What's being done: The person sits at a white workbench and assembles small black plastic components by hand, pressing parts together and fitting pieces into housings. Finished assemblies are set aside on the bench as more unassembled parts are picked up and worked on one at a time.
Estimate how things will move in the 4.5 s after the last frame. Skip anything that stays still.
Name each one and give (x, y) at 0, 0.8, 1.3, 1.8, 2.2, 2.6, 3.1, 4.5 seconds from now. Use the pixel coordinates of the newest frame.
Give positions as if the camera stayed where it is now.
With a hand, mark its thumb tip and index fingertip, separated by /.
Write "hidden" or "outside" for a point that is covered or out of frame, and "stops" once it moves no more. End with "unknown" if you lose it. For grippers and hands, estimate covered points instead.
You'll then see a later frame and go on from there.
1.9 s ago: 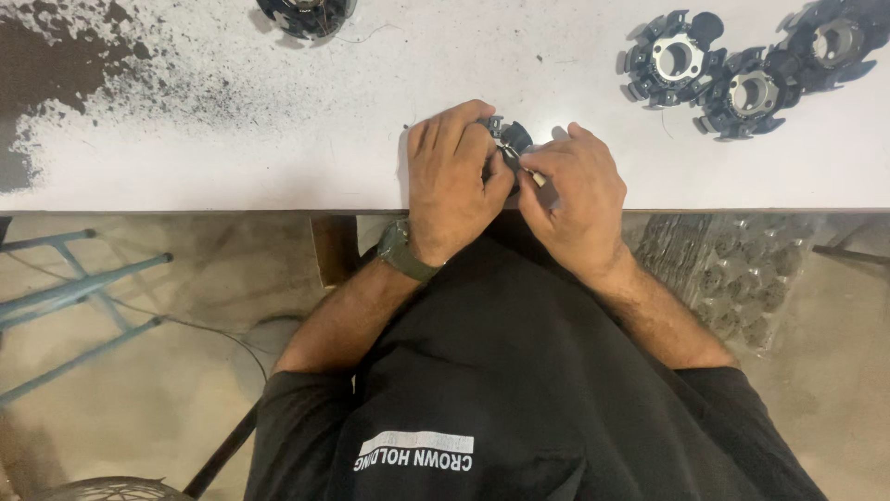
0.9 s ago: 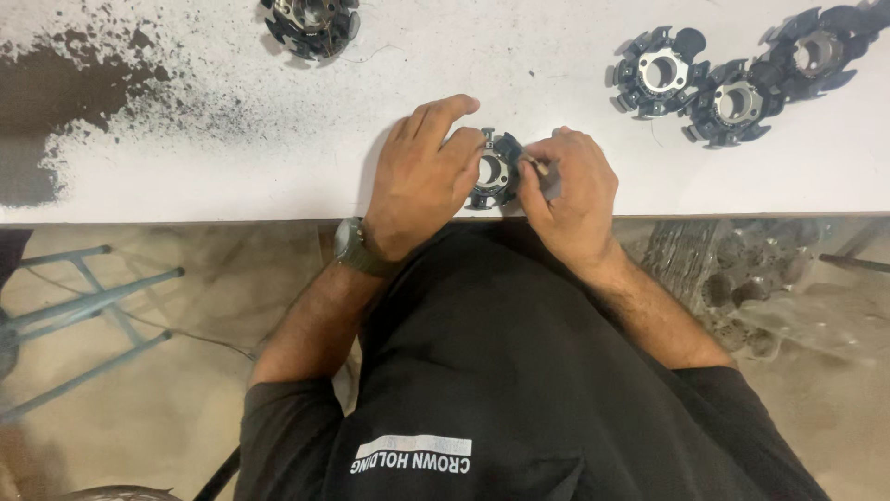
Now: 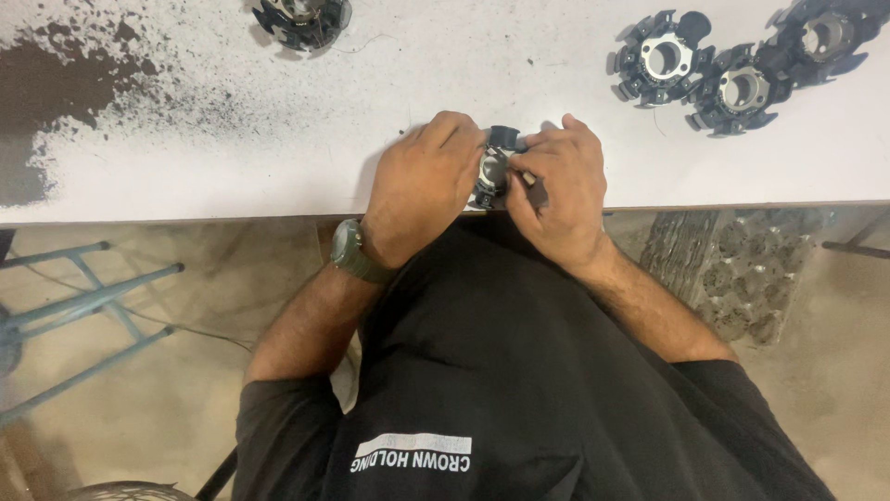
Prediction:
small blade with taped handle: (524, 174) (513, 172) (520, 155) (558, 132) (517, 151) (509, 158) (501, 171) (516, 159)
black stator with metal hub: (492, 168) (493, 168) (570, 92) (572, 57) stops
black stator with metal hub: (302, 13) (302, 13) outside (460, 156) (460, 155) (462, 157) (459, 156) (454, 160)
left hand: (477, 154)/(479, 136) (472, 173)/(472, 153) (357, 11)/outside (487, 201)/(456, 93) (458, 151)/(443, 150) (462, 176)/(461, 150) (461, 156)/(458, 143) (426, 145)/(413, 133)
right hand: (513, 172)/(518, 161) (511, 169)/(510, 155) (524, 163)/(524, 155) (557, 142)/(571, 128) (504, 150)/(507, 138) (505, 157)/(508, 141) (494, 170)/(494, 157) (511, 161)/(514, 149)

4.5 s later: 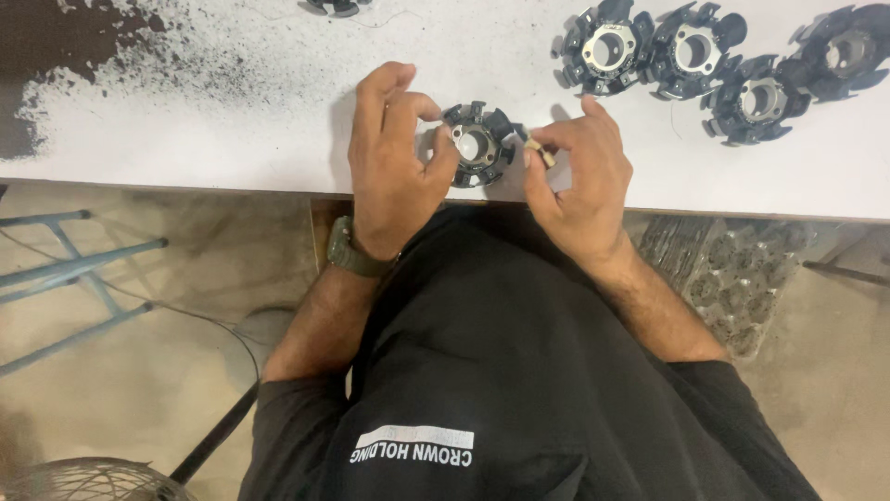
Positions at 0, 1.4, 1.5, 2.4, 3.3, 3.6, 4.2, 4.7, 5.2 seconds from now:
small blade with taped handle: (537, 149) (516, 162) (514, 160) (522, 164) (638, 127) (663, 90) (680, 105) (514, 162) (510, 160)
black stator with metal hub: (473, 145) (481, 155) (481, 155) (488, 156) (615, 129) (645, 96) stops
black stator with metal hub: (335, 3) (335, 3) (335, 3) (335, 3) (335, 3) outside (477, 139) (469, 139) (464, 140)
left hand: (445, 128)/(433, 114) (468, 137)/(469, 121) (470, 139)/(469, 123) (470, 154)/(469, 139) (348, 30)/outside outside (492, 180)/(502, 120) (472, 144)/(466, 130) (475, 145)/(469, 132)
right hand: (530, 150)/(536, 138) (507, 162)/(509, 149) (504, 160)/(504, 147) (511, 162)/(512, 151) (628, 128)/(638, 121) (659, 96)/(670, 90) (664, 112)/(690, 99) (506, 159)/(509, 142) (503, 157)/(508, 143)

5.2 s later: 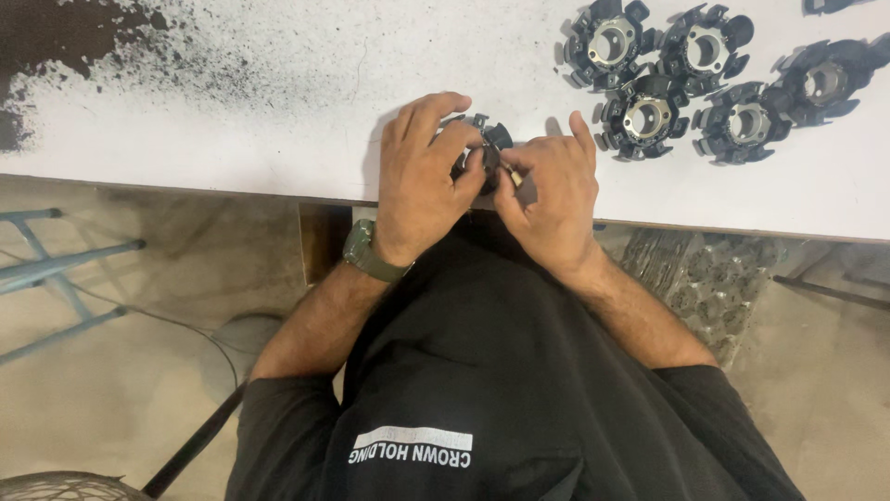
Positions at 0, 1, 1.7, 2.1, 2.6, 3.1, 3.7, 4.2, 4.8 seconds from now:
small blade with taped handle: (512, 174) (515, 172) (519, 160) (522, 159) (520, 157) (510, 171) (504, 170) (522, 63) (522, 63)
black stator with metal hub: (644, 118) (644, 118) (644, 118) (644, 118) (644, 118) (644, 118) (644, 118) (644, 118) (734, 127)
black stator with metal hub: (474, 154) (475, 152) (472, 155) (479, 162) (480, 162) (483, 165) (484, 166) (489, 164) outside
left hand: (477, 158)/(473, 145) (475, 155)/(468, 147) (476, 153)/(464, 127) (476, 148)/(477, 126) (477, 156)/(480, 142) (468, 149)/(471, 134) (464, 163)/(464, 148) (459, 153)/(418, 74) (663, 88)/outside
right hand: (505, 171)/(511, 158) (505, 167)/(504, 158) (510, 159)/(516, 147) (513, 158)/(521, 147) (512, 156)/(517, 145) (504, 170)/(506, 155) (499, 171)/(500, 157) (597, 94)/(663, 34) (668, 152)/(713, 143)

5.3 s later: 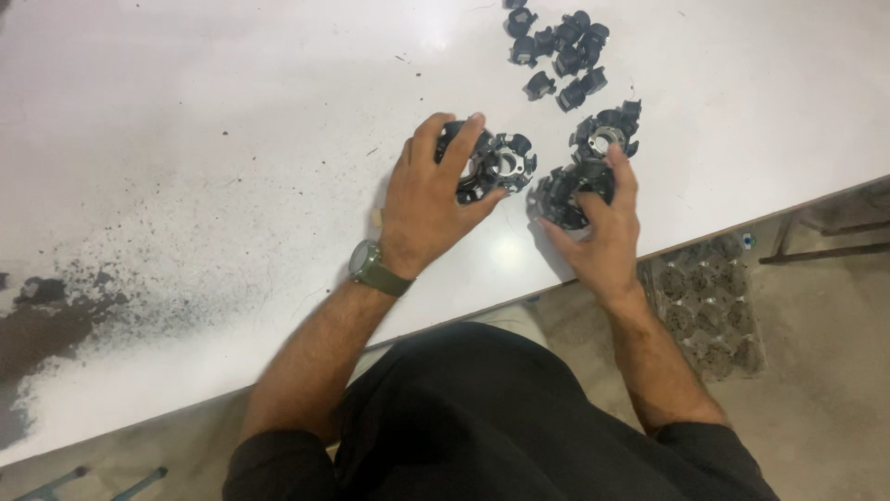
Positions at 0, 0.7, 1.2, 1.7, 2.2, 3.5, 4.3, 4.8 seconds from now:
small blade with taped handle: (388, 222) (388, 222) (388, 222) (388, 222) (388, 222) (449, 220) (449, 237) (448, 241)
black stator with metal hub: (470, 167) (501, 243) (715, 108) hidden hidden hidden hidden hidden
black stator with metal hub: (576, 192) (579, 218) (804, 96) hidden hidden hidden hidden hidden
black stator with metal hub: (460, 154) (502, 232) (717, 95) hidden hidden hidden hidden hidden
black stator with metal hub: (505, 164) (509, 246) (726, 107) hidden hidden hidden hidden hidden
black stator with metal hub: (565, 202) (572, 223) (785, 108) hidden hidden hidden hidden hidden
black stator with metal hub: (606, 139) (562, 229) (769, 120) hidden hidden hidden hidden hidden
small black plastic bobbin: (42, 291) (42, 291) (42, 291) (42, 291) (42, 291) (42, 291) (42, 291) (369, 266)
small black plastic bobbin: outside outside outside outside outside (26, 245) (372, 235) (372, 235)
left hand: (498, 201)/(476, 120) (523, 279)/(526, 208) (710, 204)/(747, 96) (573, 310)/(589, 249) (352, 408)/(341, 364) (76, 225)/(58, 222) (310, 289)/(284, 263) (372, 290)/(326, 261)
right hand: (546, 223)/(571, 199) (554, 252)/(576, 218) (749, 170)/(835, 141) (655, 198)/(676, 190) (466, 237)/(461, 222) (439, 235)/(442, 224) (456, 234)/(455, 227) (447, 250)/(442, 234)

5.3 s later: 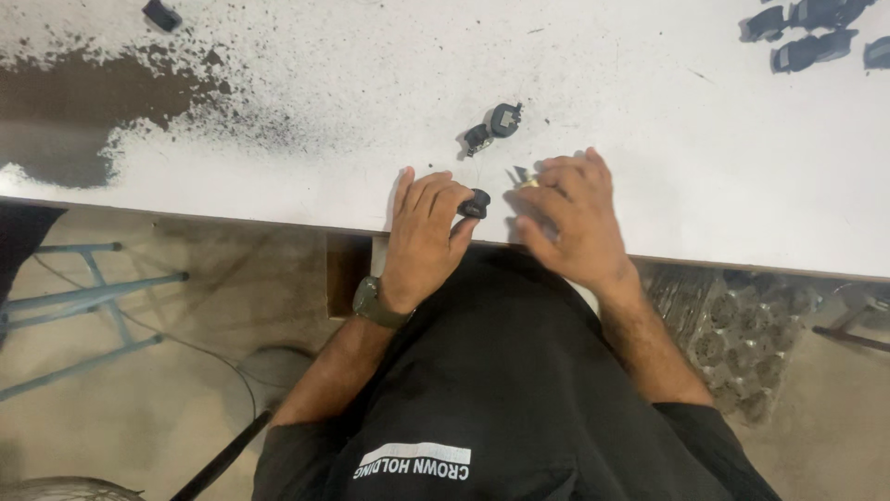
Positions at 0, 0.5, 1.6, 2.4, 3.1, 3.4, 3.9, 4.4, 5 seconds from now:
small blade with taped handle: (527, 180) (551, 197) (531, 242) (534, 252) (529, 249) (517, 234) (563, 181) (542, 197) (541, 199)
small black plastic bobbin: (473, 203) (525, 219) (519, 210) (521, 207) (506, 206) (513, 212) (529, 220) (539, 205) (536, 211)
left hand: (472, 221)/(467, 191) (488, 240)/(492, 201) (499, 231)/(499, 219) (503, 230)/(502, 224) (498, 228)/(501, 221) (494, 227)/(496, 225) (496, 226)/(494, 191) (490, 224)/(495, 212) (495, 221)/(494, 213)
right hand: (521, 223)/(523, 197) (533, 240)/(544, 212) (529, 245)/(539, 235) (526, 247)/(531, 238) (525, 237)/(524, 236) (523, 240)/(517, 235) (536, 230)/(546, 198) (512, 231)/(531, 211) (515, 239)/(528, 212)

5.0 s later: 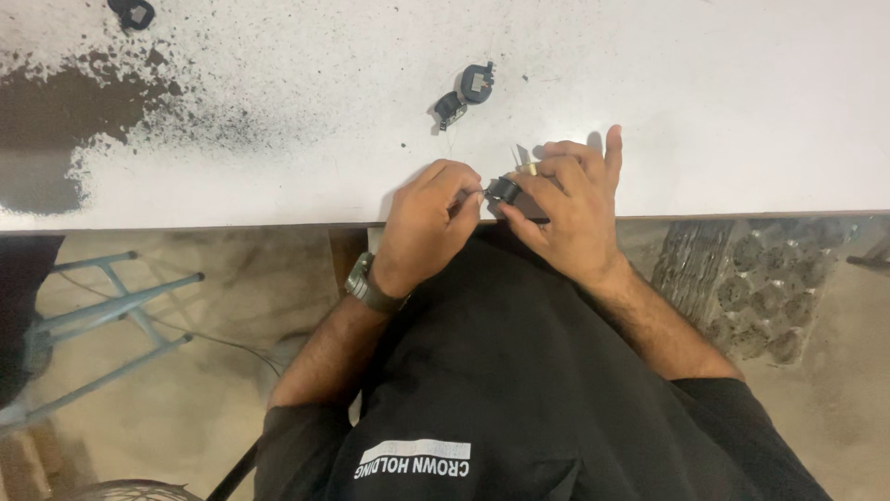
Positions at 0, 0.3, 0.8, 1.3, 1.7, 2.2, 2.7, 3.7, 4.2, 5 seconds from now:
small blade with taped handle: (527, 164) (544, 224) (527, 223) (564, 162) (525, 156) (537, 168) (540, 161) (526, 225) (517, 224) (513, 226)
small black plastic bobbin: (502, 189) (499, 199) (489, 201) (642, 66) stops
small black plastic bobbin: (448, 107) (448, 107) (448, 107) (452, 103) (503, 186) (514, 189) (507, 186) (501, 188) (496, 190) (493, 191)
left hand: (477, 195)/(475, 187) (495, 206)/(482, 202) (496, 210)/(486, 204) (467, 142)/(445, 83) (483, 202)/(493, 177) (487, 212)/(496, 185) (488, 208)/(488, 194) (485, 209)/(485, 199) (478, 210)/(478, 203) (477, 208)/(473, 205)
right hand: (505, 210)/(515, 180) (523, 214)/(529, 202) (521, 218)/(517, 210) (571, 182)/(562, 174) (512, 207)/(517, 170) (512, 205)/(532, 185) (514, 209)/(529, 183) (517, 219)/(518, 211) (508, 220)/(509, 210) (508, 220)/(505, 214)

